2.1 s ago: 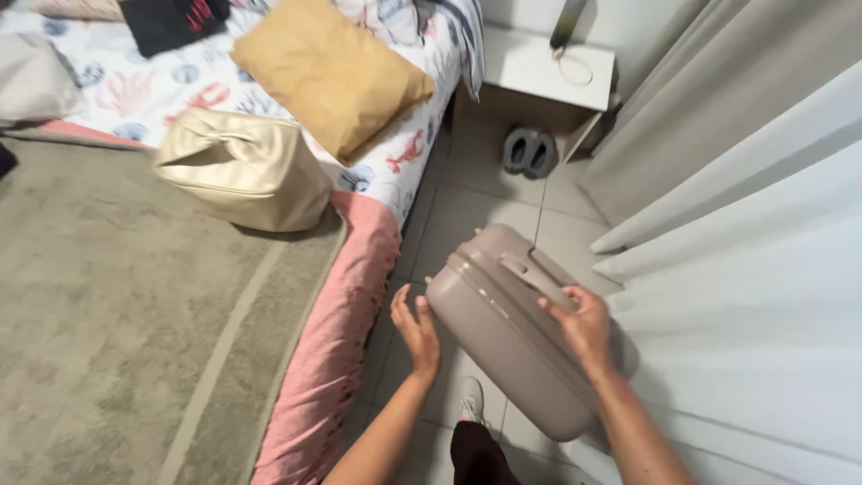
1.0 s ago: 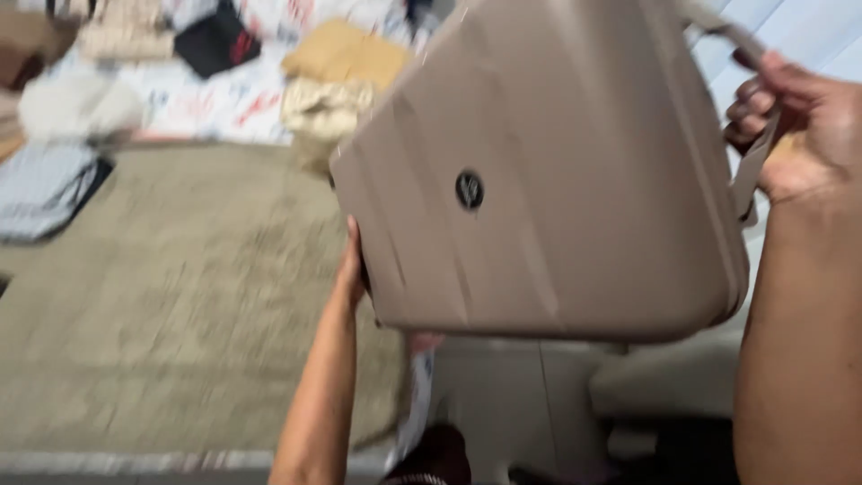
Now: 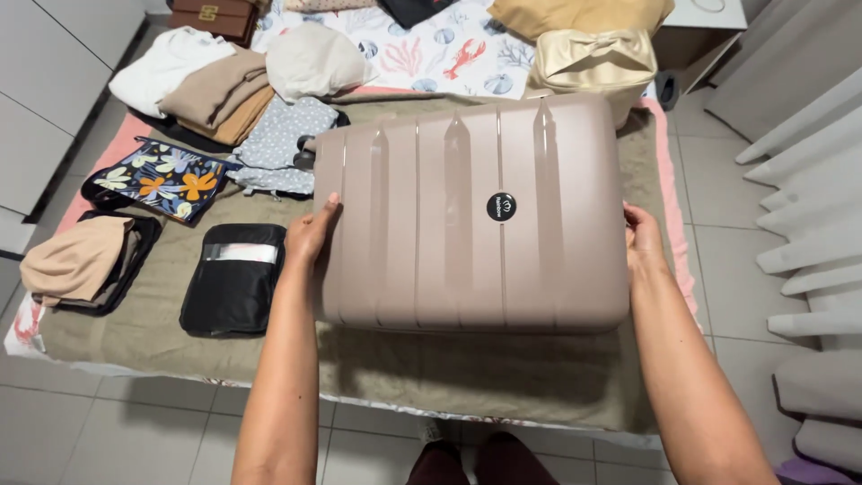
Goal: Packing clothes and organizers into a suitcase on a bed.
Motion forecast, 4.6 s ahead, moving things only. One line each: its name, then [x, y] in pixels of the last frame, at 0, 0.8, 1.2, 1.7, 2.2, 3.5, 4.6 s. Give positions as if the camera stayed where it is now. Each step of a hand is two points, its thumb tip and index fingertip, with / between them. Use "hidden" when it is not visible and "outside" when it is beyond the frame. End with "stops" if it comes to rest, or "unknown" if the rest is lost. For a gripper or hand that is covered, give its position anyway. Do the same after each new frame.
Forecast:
taupe hard-shell suitcase: [469, 216] [469, 265] [459, 245] [482, 252] [482, 252] [483, 219] [471, 213]
left hand: [336, 201]/[332, 230] [350, 209]/[336, 219] [328, 206]/[322, 217] [288, 182]/[292, 183] [321, 169]/[326, 157] [320, 215]/[326, 212] [303, 257]/[312, 258]
right hand: [624, 205]/[615, 204] [566, 247]/[550, 255] [592, 221]/[590, 220] [347, 149]/[347, 147] [305, 133]/[303, 123] [301, 253]/[292, 239] [307, 276]/[306, 248]

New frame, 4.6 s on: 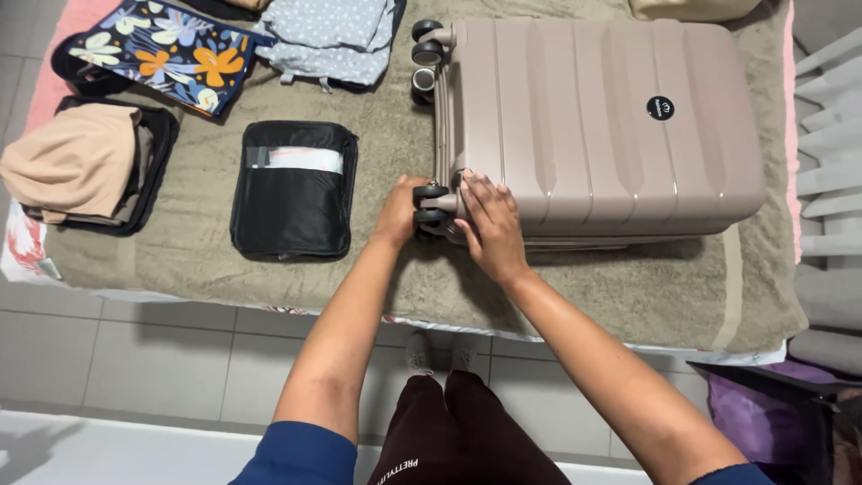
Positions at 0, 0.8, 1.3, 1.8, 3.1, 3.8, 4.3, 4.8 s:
taupe hard-shell suitcase: [595, 131] [605, 132] [598, 142] [580, 133] [535, 144] [530, 141] [518, 154] [507, 164]
left hand: [432, 194]/[437, 195] [444, 230]/[446, 231] [501, 270]/[503, 264] [583, 273]/[584, 270] [744, 257]/[734, 249] [799, 110]/[807, 78] [710, 70]/[701, 61] [702, 66]/[694, 58]
right hand: [461, 220]/[465, 183] [471, 211]/[472, 173] [508, 236]/[512, 218] [555, 245]/[549, 253] [773, 234]/[769, 229] [738, 151]/[731, 150] [740, 156]/[737, 146] [732, 144]/[724, 134]

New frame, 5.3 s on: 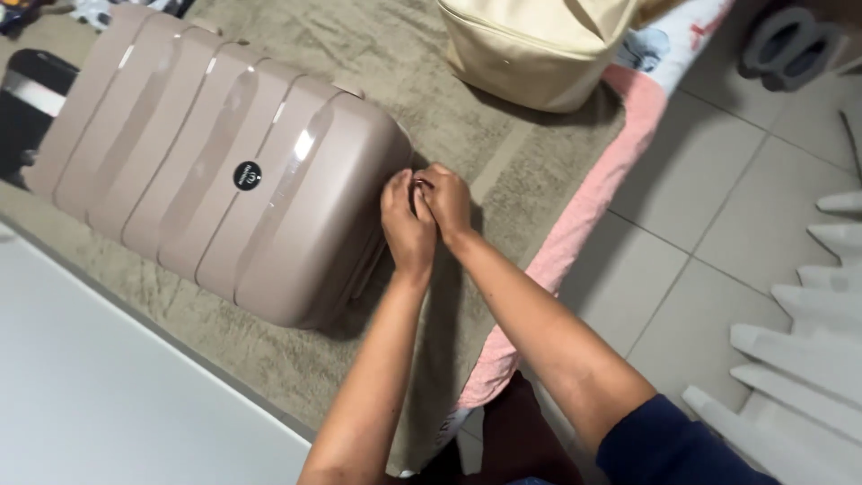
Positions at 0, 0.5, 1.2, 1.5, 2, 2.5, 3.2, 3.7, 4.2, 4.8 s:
taupe hard-shell suitcase: [222, 164] [245, 174] [259, 131] [270, 147] [293, 168] [302, 238] [263, 279] [239, 247] stops
gold cosmetic bag with bow: [536, 47] [536, 47] [536, 47] [536, 47] [536, 47] [536, 47] [536, 47] [536, 47] [543, 23] [556, 39]
left hand: [416, 191]/[409, 171] [450, 184]/[435, 150] [453, 126]/[420, 109] [471, 133]/[431, 118] [297, 252]/[259, 282] [283, 341]/[274, 357] [271, 398]/[290, 384] [312, 198]/[270, 161] [469, 17]/[447, 5] [561, 116]/[529, 113]
right hand: [420, 178]/[420, 181] [435, 146]/[429, 141] [391, 87]/[388, 83] [394, 92]/[389, 87] [397, 107]/[398, 115] [424, 199]/[427, 203] [408, 193]/[408, 202] [554, 112]/[547, 113] [604, 55]/[619, 73] outside

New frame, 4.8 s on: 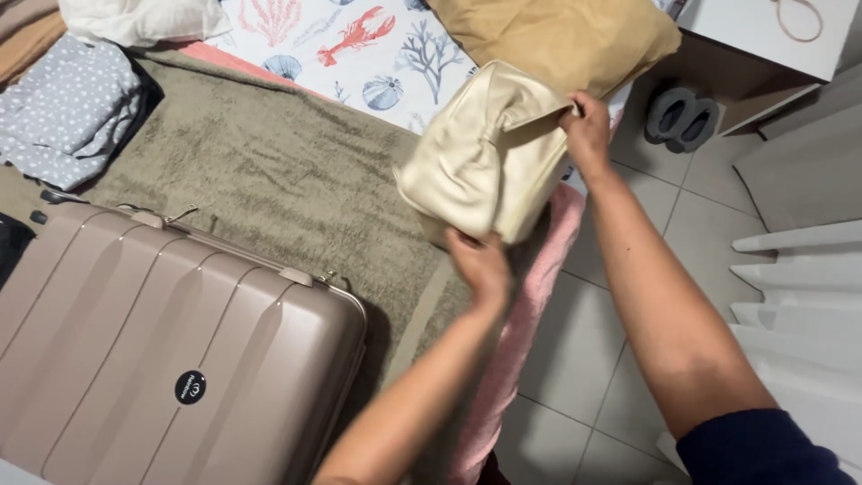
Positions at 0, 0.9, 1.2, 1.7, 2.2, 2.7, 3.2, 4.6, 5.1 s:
taupe hard-shell suitcase: [155, 361] [155, 361] [157, 377] [183, 364] [207, 387] [79, 439] [104, 357] [280, 302] [301, 289]
gold cosmetic bag with bow: [485, 155] [463, 248] stops
left hand: [495, 226]/[466, 221] [214, 335]/[193, 320] outside outside [5, 365]/[19, 347] outside outside [170, 271]/[171, 237] [154, 261]/[160, 260]
right hand: [563, 115]/[560, 101] [325, 327]/[332, 309] [284, 414]/[325, 387] [306, 467]/[325, 444] outside outside [217, 425]/[261, 408] [295, 328]/[328, 323] [376, 397]/[392, 396]

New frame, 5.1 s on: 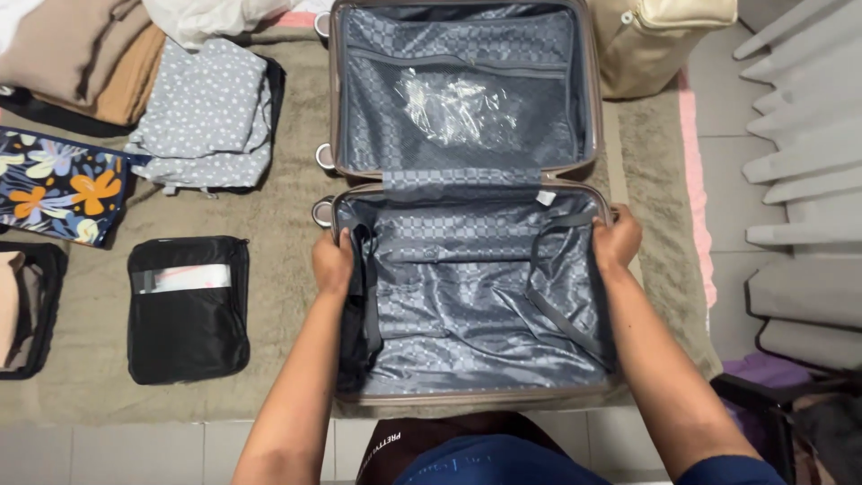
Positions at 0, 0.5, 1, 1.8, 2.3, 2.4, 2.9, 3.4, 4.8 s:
black packing cube with clear window: [189, 309] [189, 309] [189, 309] [189, 309] [189, 309] [189, 309] [189, 309] [189, 309] [208, 299]
left hand: [347, 231]/[342, 235] [409, 275]/[369, 255] [287, 246]/[286, 241] [383, 287]/[336, 254] [234, 358]/[198, 343] [210, 374]/[180, 357] [38, 410]/[25, 394] outside [157, 283]/[163, 278]
right hand: [595, 217]/[608, 207] [535, 265]/[557, 252] [679, 244]/[676, 242] [564, 245]/[576, 226] [316, 325]/[312, 321] [265, 333]/[262, 327] [97, 377]/[101, 366] outside/[5, 299] [240, 273]/[264, 273]

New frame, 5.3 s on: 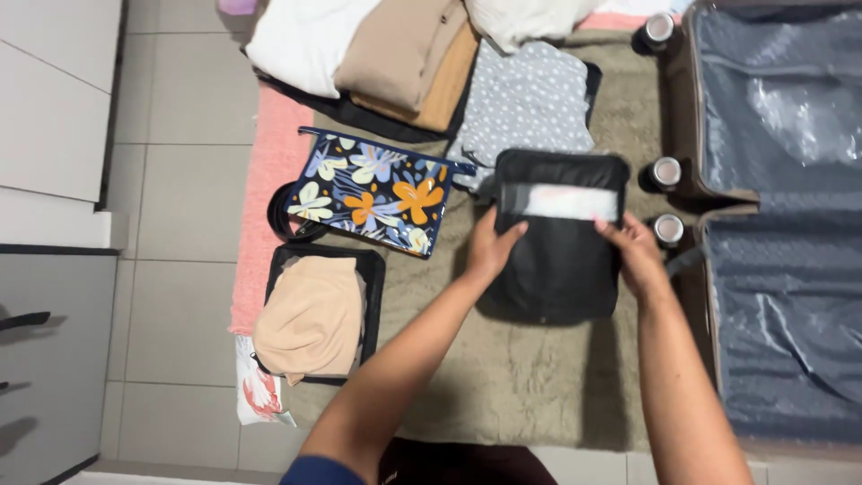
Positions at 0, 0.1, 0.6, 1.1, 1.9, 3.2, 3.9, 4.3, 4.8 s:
black packing cube with clear window: [556, 236] [563, 195] [541, 161] stops
stack of white and tan folded clothes on black organizer: [364, 57] [364, 57] [364, 57] [364, 57] [375, 41] [432, 137] [518, 352] [523, 363] [526, 360]
left hand: [525, 224]/[513, 204] [531, 181]/[514, 162] [402, 139]/[384, 126] [323, 120]/[320, 122] [286, 25]/[298, 47] [351, 170]/[310, 129] [418, 381]/[378, 368] [429, 357]/[384, 340] [458, 367]/[420, 329]
right hand: [596, 225]/[595, 217] [606, 186]/[606, 172] [570, 151]/[580, 142] [458, 124]/[453, 128] [462, 56]/[459, 67] [552, 175]/[565, 148] [623, 375]/[627, 354] [508, 389]/[513, 362] [495, 361]/[524, 340]

